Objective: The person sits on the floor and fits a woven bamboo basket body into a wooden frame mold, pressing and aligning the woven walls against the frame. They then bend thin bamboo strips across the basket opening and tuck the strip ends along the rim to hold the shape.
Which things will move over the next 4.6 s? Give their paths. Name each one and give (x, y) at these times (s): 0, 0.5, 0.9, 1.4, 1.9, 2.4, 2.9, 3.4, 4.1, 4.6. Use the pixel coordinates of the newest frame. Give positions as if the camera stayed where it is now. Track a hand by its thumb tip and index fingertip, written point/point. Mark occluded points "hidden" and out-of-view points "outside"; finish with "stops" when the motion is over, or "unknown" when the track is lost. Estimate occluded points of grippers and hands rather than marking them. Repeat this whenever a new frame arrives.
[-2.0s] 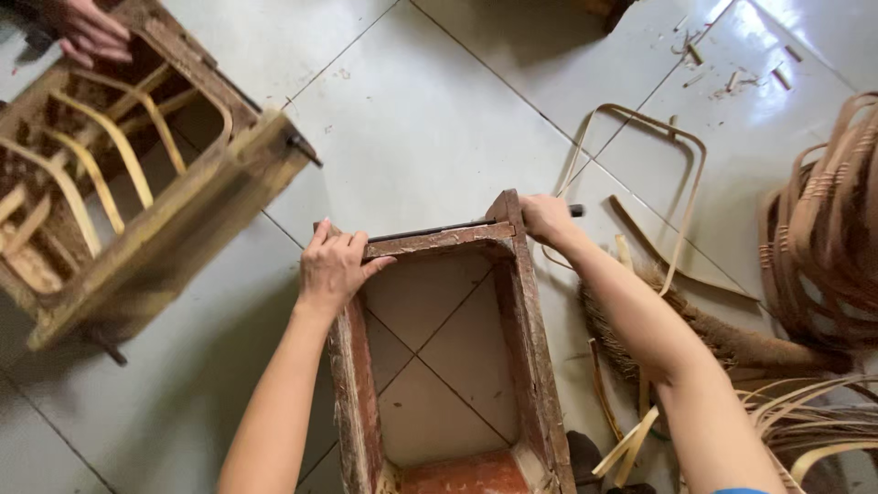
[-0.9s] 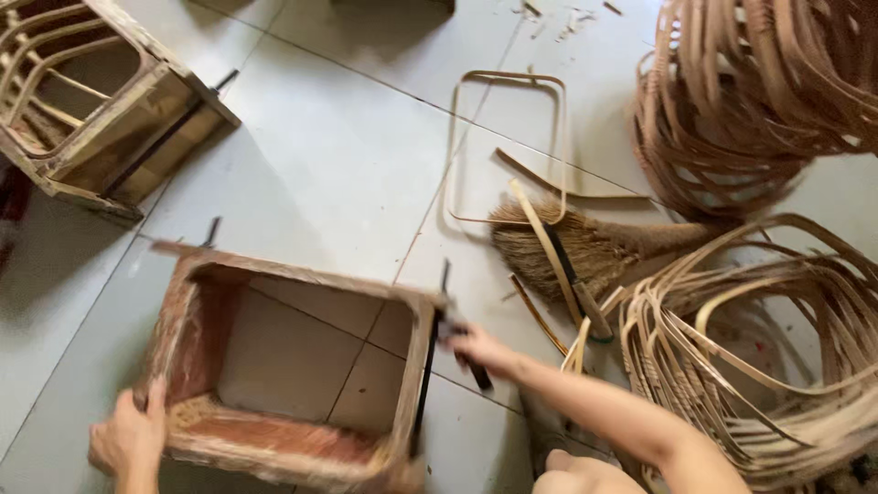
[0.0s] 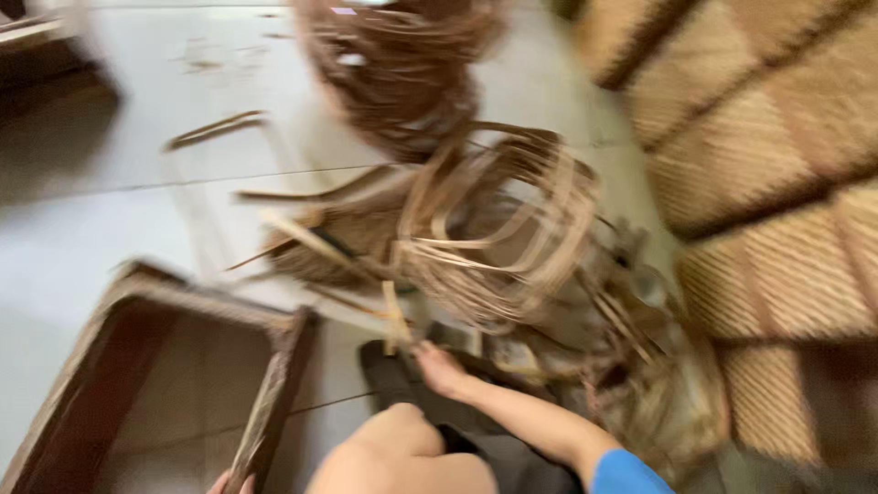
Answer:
rectangular wooden frame mold: (165, 405) (204, 390) (204, 390) (204, 390) (204, 390) (170, 457) stops
bamboo rim hoop: hidden (672, 400) (663, 405) (652, 352) (484, 181) (434, 161) (150, 387) (147, 426) (154, 437) (161, 443)
bamboo rim hoop: hidden (679, 407) (668, 412) (651, 354) (491, 179) (477, 193) stops
left hand: (263, 453)/(246, 434) (401, 421)/(393, 398) (424, 426)/(416, 402) (376, 432)/(366, 405) (246, 471)/(218, 445) (268, 472)/(247, 442) outside outside outside outside
right hand: (416, 359)/(402, 344) (562, 366)/(560, 354) (578, 425)/(588, 427) (605, 404)/(609, 395) (507, 293)/(505, 286) (489, 280)/(469, 272) (300, 239)/(257, 241) (270, 308)/(245, 274) (263, 320)/(230, 289) (289, 323)/(252, 305)

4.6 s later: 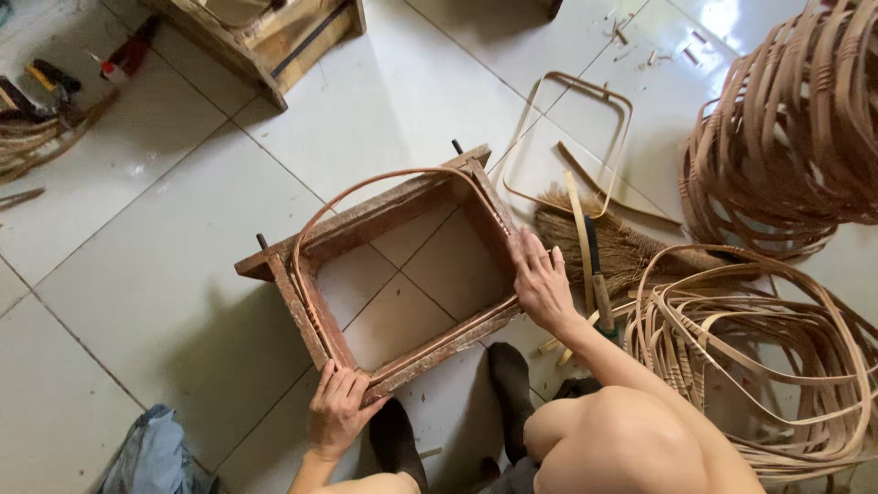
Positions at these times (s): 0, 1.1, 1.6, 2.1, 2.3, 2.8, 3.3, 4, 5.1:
bamboo rim hoop: (405, 272) (402, 286) (403, 286) (407, 287) (407, 293) (408, 296) (410, 297) (400, 299) (392, 313)
left hand: (385, 398)/(366, 378) (377, 400)/(350, 384) (378, 406)/(352, 388) (299, 288)/(282, 288) (298, 270)/(280, 271) (301, 275)/(278, 281) (301, 264)/(274, 269) (400, 250)/(391, 245) (399, 255)/(393, 246)
right hand: (519, 277)/(514, 242) (517, 331)/(534, 328) (482, 240)/(461, 226) (408, 219)/(378, 209) (406, 235)/(383, 224) (411, 253)/(393, 243) (411, 239)/(391, 231) (497, 239)/(493, 195) (545, 338)/(517, 322)

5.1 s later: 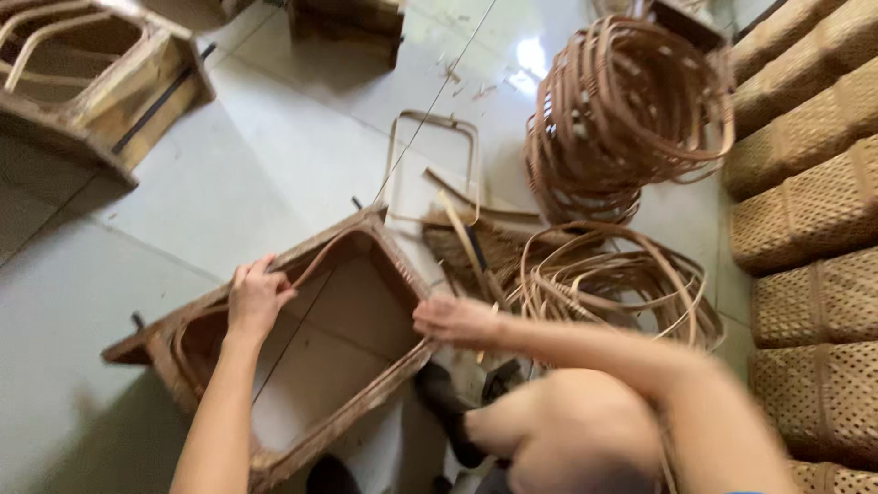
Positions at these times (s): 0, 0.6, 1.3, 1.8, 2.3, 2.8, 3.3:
bamboo rim hoop: (299, 350) (362, 288) (312, 336) (307, 328) (310, 338) stops
left hand: (294, 294)/(285, 286) (303, 277)/(272, 264) (304, 284)/(271, 273) (336, 351)/(299, 309) (357, 441)/(350, 401) (350, 414)/(344, 408) (355, 438)/(333, 405)
right hand: (448, 328)/(420, 322) (399, 362)/(392, 353) (333, 405)/(339, 393) (383, 404)/(345, 376) (393, 399)/(360, 391) (439, 348)/(443, 343) (392, 409)/(352, 387)

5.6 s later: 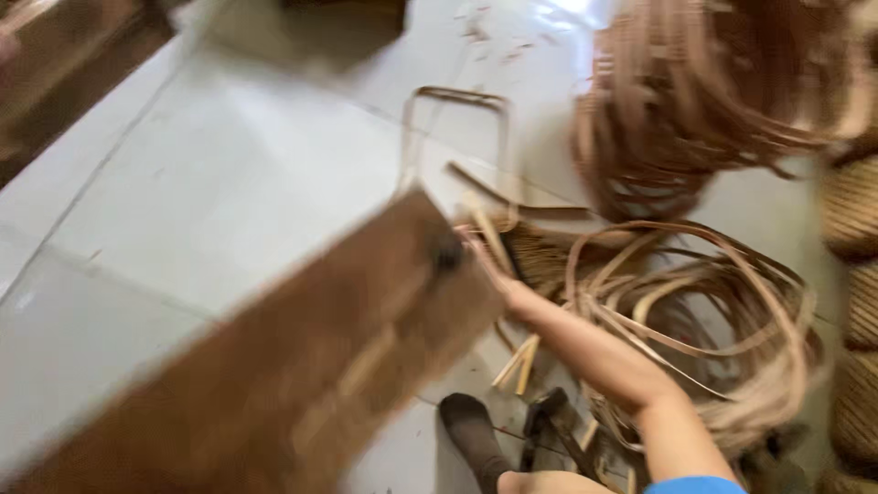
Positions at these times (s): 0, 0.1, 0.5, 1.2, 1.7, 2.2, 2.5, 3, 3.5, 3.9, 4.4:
rectangular wooden frame mold: (281, 384) (300, 369) (310, 373) (296, 409) stops
bamboo rim hoop: (686, 309) (686, 309) (686, 309) (691, 314) (618, 210) (349, 262) (308, 347) (289, 349) (299, 364) (297, 371) (301, 387)
right hand: (452, 274)/(442, 258) (441, 284)/(434, 274) (442, 310)/(437, 307) (549, 284)/(551, 275) (584, 304)/(592, 290) (442, 374)/(443, 368) (433, 355)/(426, 342) (422, 311)/(426, 264) (435, 339)/(434, 288) (436, 339)/(429, 295) (460, 358)/(442, 344)

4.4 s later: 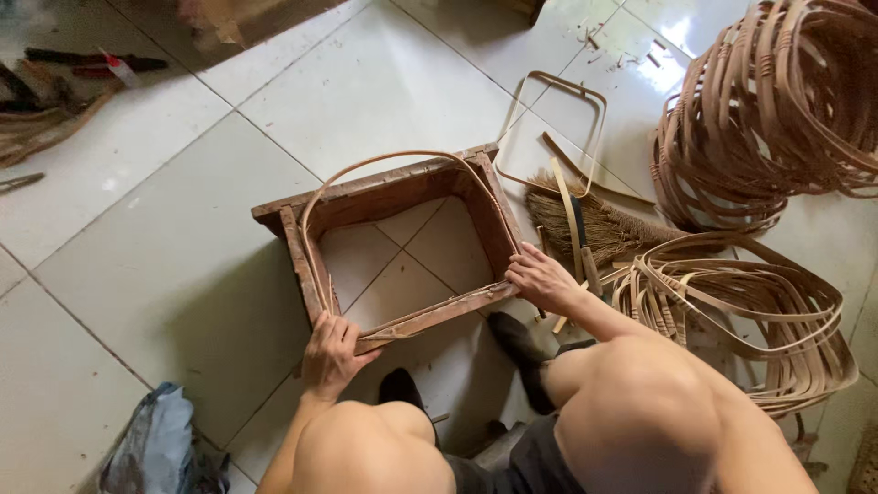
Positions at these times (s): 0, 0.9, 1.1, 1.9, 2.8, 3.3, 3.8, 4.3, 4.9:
left hand: (375, 351)/(355, 332) (395, 379)/(364, 365) (394, 376)/(362, 361) (309, 268)/(289, 276) (385, 223)/(386, 219) (392, 241)/(384, 237) (407, 226)/(401, 223) (407, 222)/(401, 217) (411, 223)/(396, 196)
right hand: (519, 289)/(508, 272) (519, 242)/(497, 227) (409, 188)/(384, 173) (418, 236)/(395, 224) (409, 220)/(399, 216) (460, 196)/(433, 175) (550, 222)/(538, 211) (528, 319)/(512, 299) (459, 237)/(456, 224)

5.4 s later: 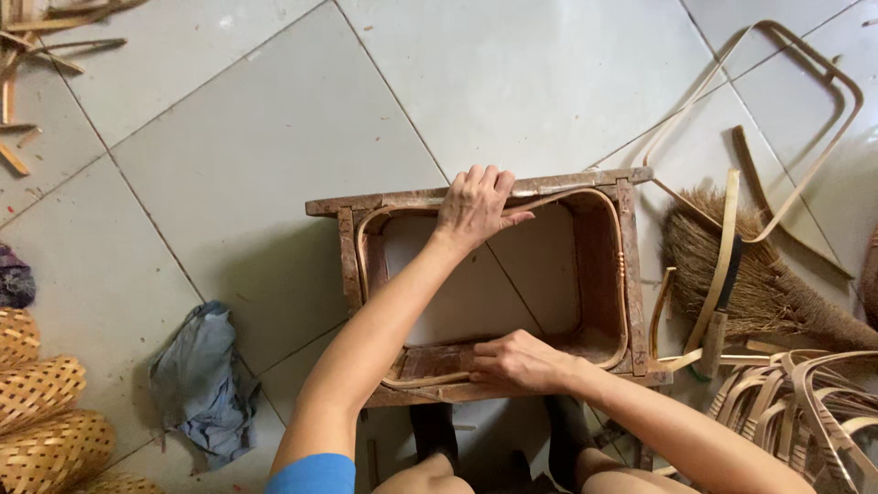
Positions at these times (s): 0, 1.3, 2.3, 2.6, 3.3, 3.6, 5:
bamboo rim hoop: (491, 285) (493, 286) (492, 292) (486, 293) (490, 294) (490, 278) (377, 257)
left hand: (533, 216)/(499, 182) (364, 227)/(375, 207) (380, 241)/(385, 217) (488, 412)/(497, 369) (481, 408)/(493, 370) (476, 375)/(479, 347) outside
right hand: (478, 380)/(483, 372) (483, 214)/(478, 199) (482, 197)/(495, 173) (521, 353)/(513, 322) (538, 405)/(521, 371) (538, 377)/(523, 344) unknown

